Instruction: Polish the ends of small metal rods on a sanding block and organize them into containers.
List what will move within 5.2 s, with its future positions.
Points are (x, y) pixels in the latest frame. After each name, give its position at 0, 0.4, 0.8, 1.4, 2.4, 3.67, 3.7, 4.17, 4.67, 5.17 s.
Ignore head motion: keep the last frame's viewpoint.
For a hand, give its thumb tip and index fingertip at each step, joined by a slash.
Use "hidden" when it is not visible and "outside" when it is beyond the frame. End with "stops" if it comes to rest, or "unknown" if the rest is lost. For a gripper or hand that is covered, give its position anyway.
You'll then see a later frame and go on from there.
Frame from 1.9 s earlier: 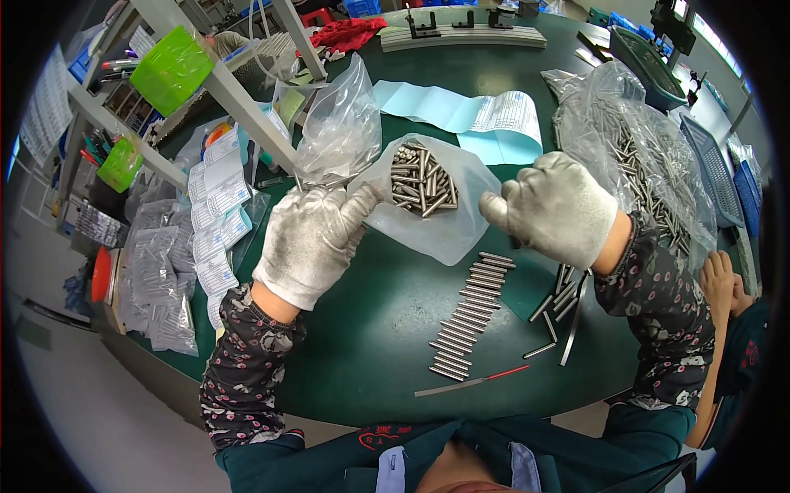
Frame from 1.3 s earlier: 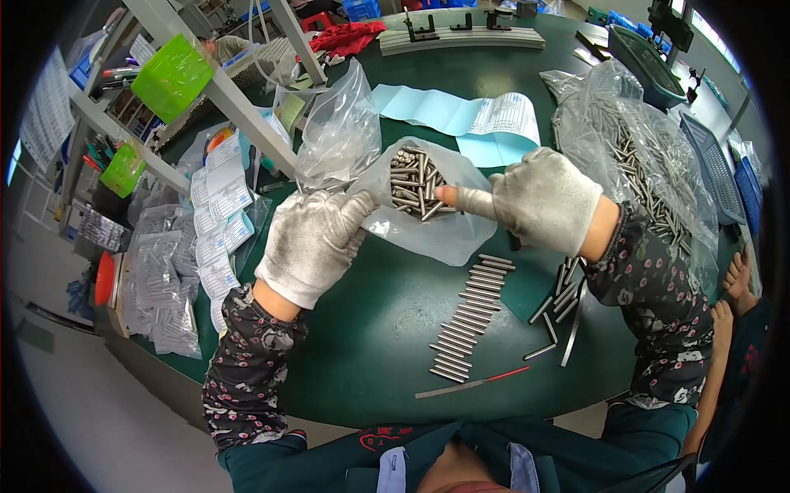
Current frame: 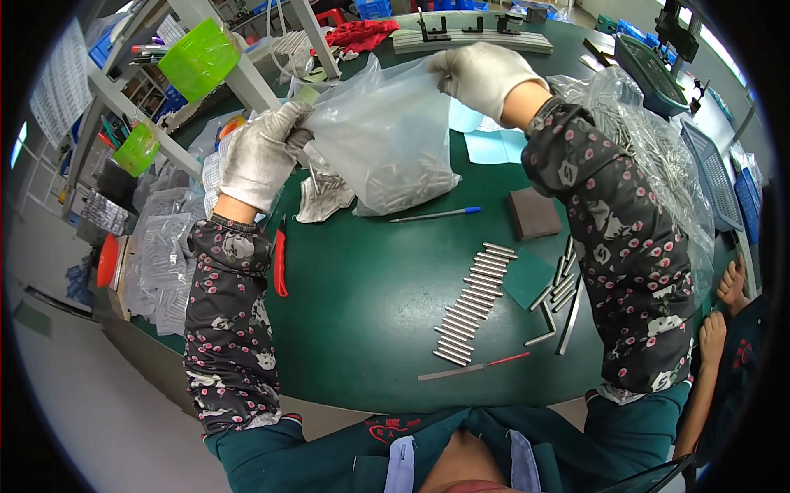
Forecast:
bunch of small metal rods: (475, 304) (475, 304) (471, 301) (474, 304) (488, 298) (439, 295) (440, 295) (440, 294) (448, 284) (446, 290)
left hand: (300, 135)/(300, 113) (291, 151)/(289, 112) (436, 343)/(461, 290) (457, 322)/(484, 268) (464, 300)/(476, 279) (451, 310)/(441, 237) (450, 309)/(440, 236) (454, 307)/(443, 236) (463, 290)/(449, 225) (455, 299)/(449, 229)
right hand: (445, 80)/(436, 66) (505, 185)/(494, 172) (505, 246)/(502, 235) (487, 275)/(483, 262) (507, 283)/(498, 249) (454, 298)/(452, 283) (453, 298)/(452, 283) (451, 296)/(449, 280) (464, 286)/(457, 268) (453, 284)/(459, 270)

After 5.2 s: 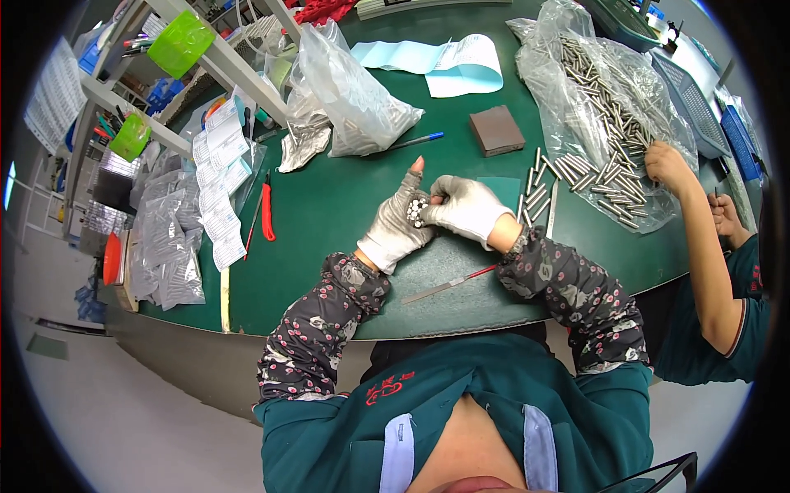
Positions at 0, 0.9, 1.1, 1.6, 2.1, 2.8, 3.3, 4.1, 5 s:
bunch of small metal rods: (418, 212) (425, 209) (426, 209) (423, 205) (366, 170) (358, 62) hidden hidden hidden
brown sanding block: (496, 131) (457, 150) (440, 167) (452, 165) (471, 153) (493, 139) stops
red-handled flat file: (451, 283) (451, 283) (451, 283) (451, 283) (451, 283) (451, 283) (451, 283) (409, 252) (420, 215)
flat steel scraper blade: (552, 212) (552, 212) (552, 212) (552, 212) (552, 212) (552, 212) (552, 212) (570, 206) (629, 195)
left hand: (435, 230)/(419, 160) (436, 199)/(437, 176) (423, 181)/(440, 177) (434, 226)/(418, 163) (373, 165)/(366, 145) (355, 78)/(362, 64) (315, 43)/(319, 19) (384, 254)/(384, 247) (504, 249)/(503, 234)
right hand: (428, 210)/(435, 200) (453, 181)/(445, 163) (450, 196)/(442, 177) (465, 193)/(454, 178) (438, 103)/(415, 71) (410, 53)/(407, 53) (444, 45)/(418, 28) (569, 223)/(567, 215) (584, 182)/(582, 168)

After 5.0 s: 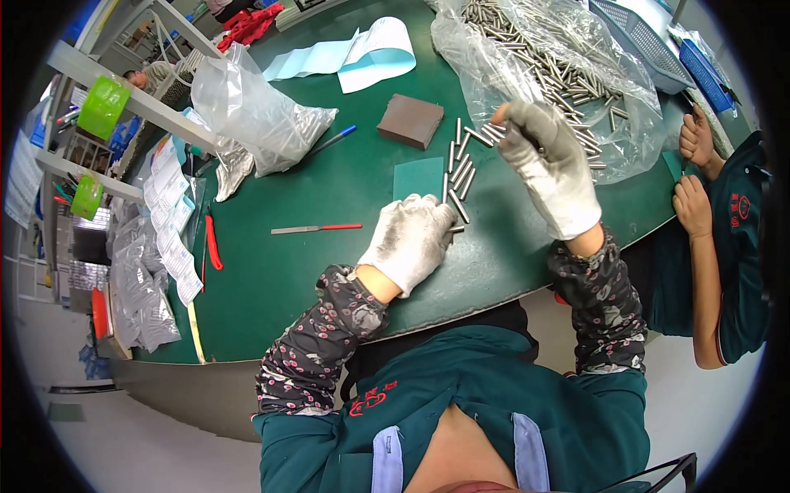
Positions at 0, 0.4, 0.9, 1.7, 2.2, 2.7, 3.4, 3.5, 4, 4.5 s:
flat steel scraper blade: (509, 138) (439, 165) (437, 197) (479, 156) (476, 157) (467, 168) (454, 186) (452, 188) stops
small metal rod: (454, 229) (411, 195) (411, 197) hidden hidden hidden hidden hidden hidden hidden
small metal rod: (444, 187) (444, 187) (444, 187) (444, 187) (442, 196) (426, 180) (421, 191) stops
left hand: (445, 236)/(441, 220) (401, 204)/(403, 190) (396, 205)/(399, 190) (421, 199)/(441, 180) (426, 201)/(442, 184) (419, 188)/(433, 176) (409, 199)/(416, 185) stops
right hand: (499, 142)/(501, 126) (496, 95)/(466, 125) (473, 118)/(458, 159) (538, 94)/(521, 126) (524, 92)/(513, 126) (522, 95)/(511, 133) (490, 124)/(492, 161) (487, 126)/(490, 164) (485, 133)/(490, 171) (481, 135)/(488, 169)

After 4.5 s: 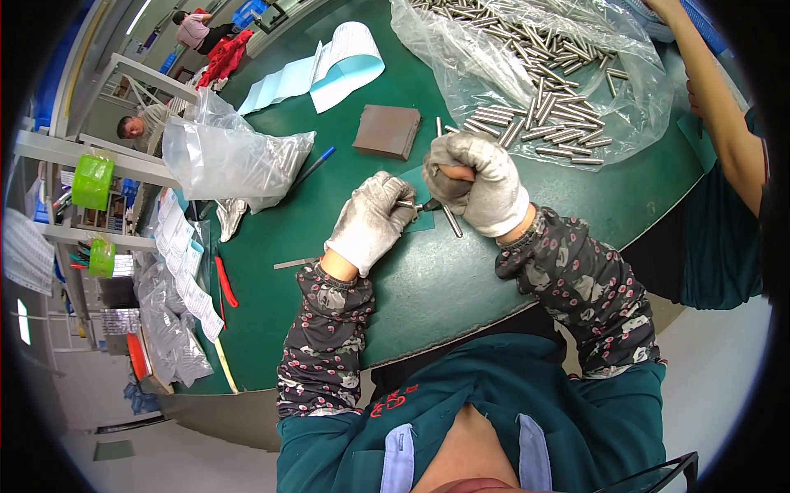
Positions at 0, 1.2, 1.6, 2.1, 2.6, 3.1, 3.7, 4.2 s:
right hand: (454, 141)/(471, 175) (461, 129)/(471, 167) (448, 139)/(458, 172) (450, 141)/(456, 172) (453, 137)/(462, 171) (427, 138)/(417, 170) (446, 136)/(459, 173) (444, 143)/(442, 166)

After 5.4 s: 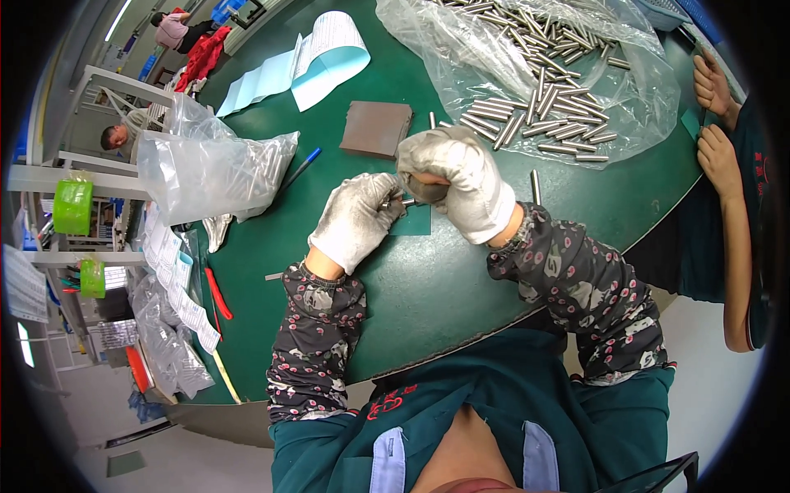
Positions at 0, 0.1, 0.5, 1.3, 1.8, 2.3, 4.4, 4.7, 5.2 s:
small metal rod: (407, 202) (408, 202) (403, 203) (405, 201) (405, 201) (447, 175) hidden hidden hidden
left hand: (397, 207)/(397, 195) (398, 208)/(398, 194) (394, 207)/(395, 190) (394, 206)/(394, 194) (388, 203)/(397, 189) (463, 189)/(462, 170) (398, 213)/(394, 204) stops
right hand: (426, 143)/(407, 178) (416, 147)/(400, 178) (440, 137)/(449, 168) (432, 153)/(411, 167) (446, 128)/(455, 162) (605, 56)/(592, 98) (446, 154)/(459, 181) (447, 151)/(452, 179) (436, 154)/(413, 181)

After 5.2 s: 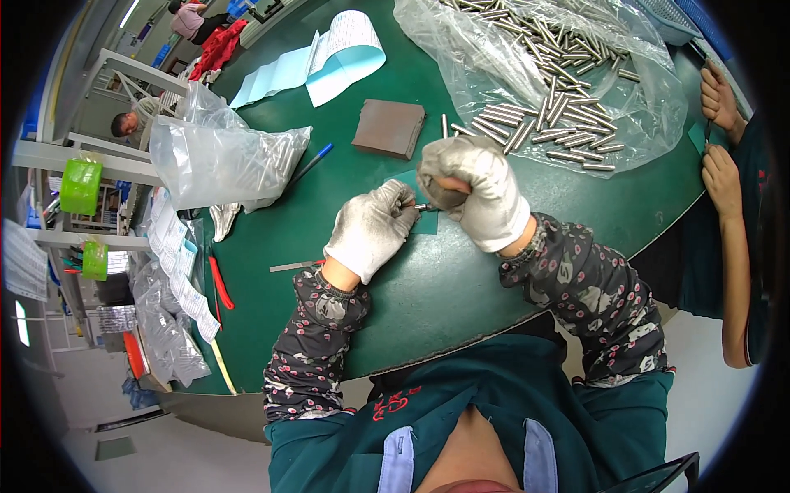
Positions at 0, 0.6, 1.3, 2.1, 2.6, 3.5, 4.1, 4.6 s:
small metal rod: (417, 207) (415, 206) (415, 205) (413, 205) (415, 203) (414, 204) (410, 202) (379, 193)
left hand: (410, 211)/(405, 202) (412, 210)/(407, 198) (408, 210)/(405, 198) (413, 210)/(410, 198) (408, 209)/(405, 197) (409, 210)/(407, 196) (404, 207)/(403, 191) (383, 176)/(382, 174)
right hand: (446, 153)/(422, 179) (463, 128)/(471, 178) (451, 158)/(443, 180) (421, 163)/(405, 171) (448, 143)/(446, 177) (449, 152)/(419, 155) (459, 118)/(463, 165) (511, 85)/(507, 139)

